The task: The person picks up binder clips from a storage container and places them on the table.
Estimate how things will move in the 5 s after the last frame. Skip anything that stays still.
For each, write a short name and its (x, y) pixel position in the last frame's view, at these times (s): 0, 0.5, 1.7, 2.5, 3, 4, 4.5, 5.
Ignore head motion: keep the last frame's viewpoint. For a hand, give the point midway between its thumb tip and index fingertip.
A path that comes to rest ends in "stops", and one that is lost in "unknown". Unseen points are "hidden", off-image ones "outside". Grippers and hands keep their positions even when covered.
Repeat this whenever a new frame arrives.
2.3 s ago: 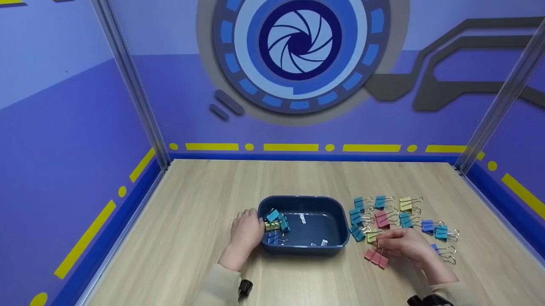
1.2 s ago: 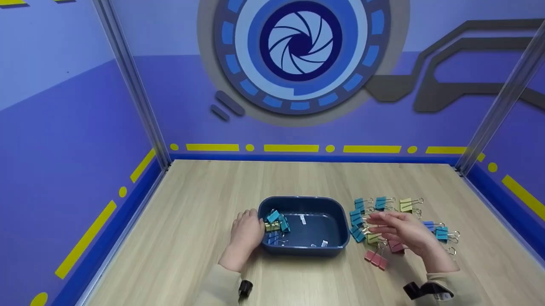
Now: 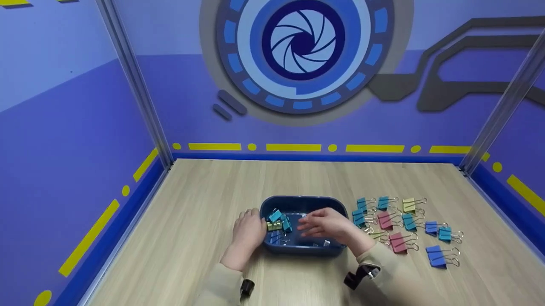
blue binder clip: (274, 238) (274, 238) (277, 237) (296, 226) (318, 229) (383, 259) (409, 269) (408, 269)
right hand: (305, 223) (288, 233) (289, 233) (308, 222) (331, 225) (399, 255) (423, 266) (423, 268)

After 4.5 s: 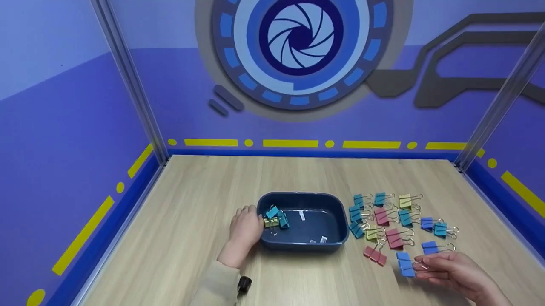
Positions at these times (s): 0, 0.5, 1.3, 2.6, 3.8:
right hand: (419, 262) (418, 264) (417, 263) (381, 222) (297, 202)

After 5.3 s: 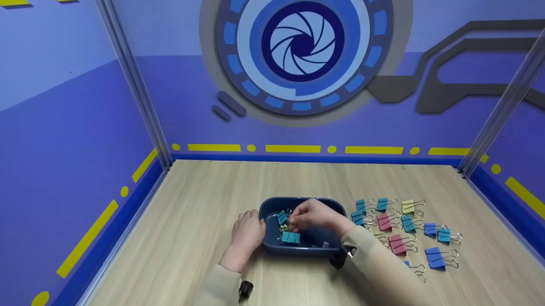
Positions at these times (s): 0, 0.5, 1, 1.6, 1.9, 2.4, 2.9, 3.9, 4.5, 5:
large teal binder clip: (290, 237) (293, 230) (298, 224) (302, 224) (302, 224) (305, 224) (307, 219) (305, 228) (307, 217) (330, 213)
yellow binder clip: (285, 228) (291, 230) (296, 233) (297, 236) (296, 237) (299, 235) (299, 234) (297, 241) stops
right hand: (293, 225) (300, 218) (306, 215) (309, 218) (308, 218) (311, 216) (311, 214) (304, 221) (311, 209) (337, 205)

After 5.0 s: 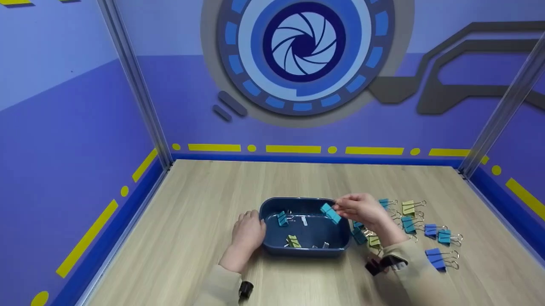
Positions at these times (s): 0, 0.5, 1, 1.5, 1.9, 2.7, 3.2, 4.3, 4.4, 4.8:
large teal binder clip: (330, 213) (382, 225) (428, 256) (448, 278) (441, 281) (434, 276) stops
right hand: (338, 206) (391, 216) (437, 246) (457, 269) (453, 272) (452, 268) (443, 243) (317, 228) (310, 229) (294, 231)

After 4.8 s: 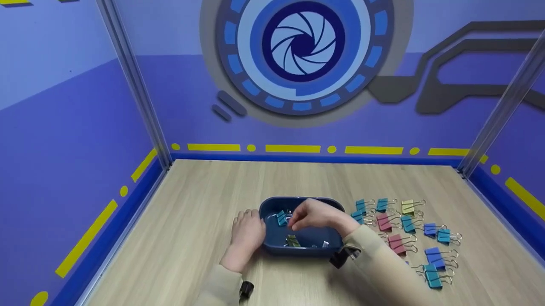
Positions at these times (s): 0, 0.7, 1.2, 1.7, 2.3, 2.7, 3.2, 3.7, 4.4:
yellow binder clip: (293, 241) (295, 243) (295, 239) (296, 231) (306, 211) (323, 190) (338, 188) (342, 200) (343, 202)
right hand: (294, 231) (290, 239) (299, 231) (304, 225) (316, 206) (333, 189) (349, 186) (351, 198) (349, 201)

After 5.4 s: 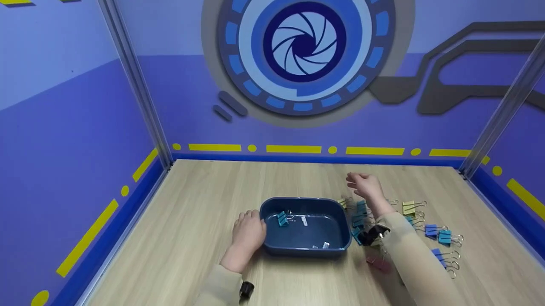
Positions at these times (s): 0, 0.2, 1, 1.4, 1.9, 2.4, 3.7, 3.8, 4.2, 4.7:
small teal binder clip: (282, 219) (282, 219) (282, 219) (282, 219) (282, 219) (282, 219) (296, 208) (301, 206) (323, 194) (351, 181)
right hand: (352, 177) (343, 174) (302, 205) (296, 211) (293, 212) (291, 215) (308, 206) (313, 203) (336, 191) (361, 181)

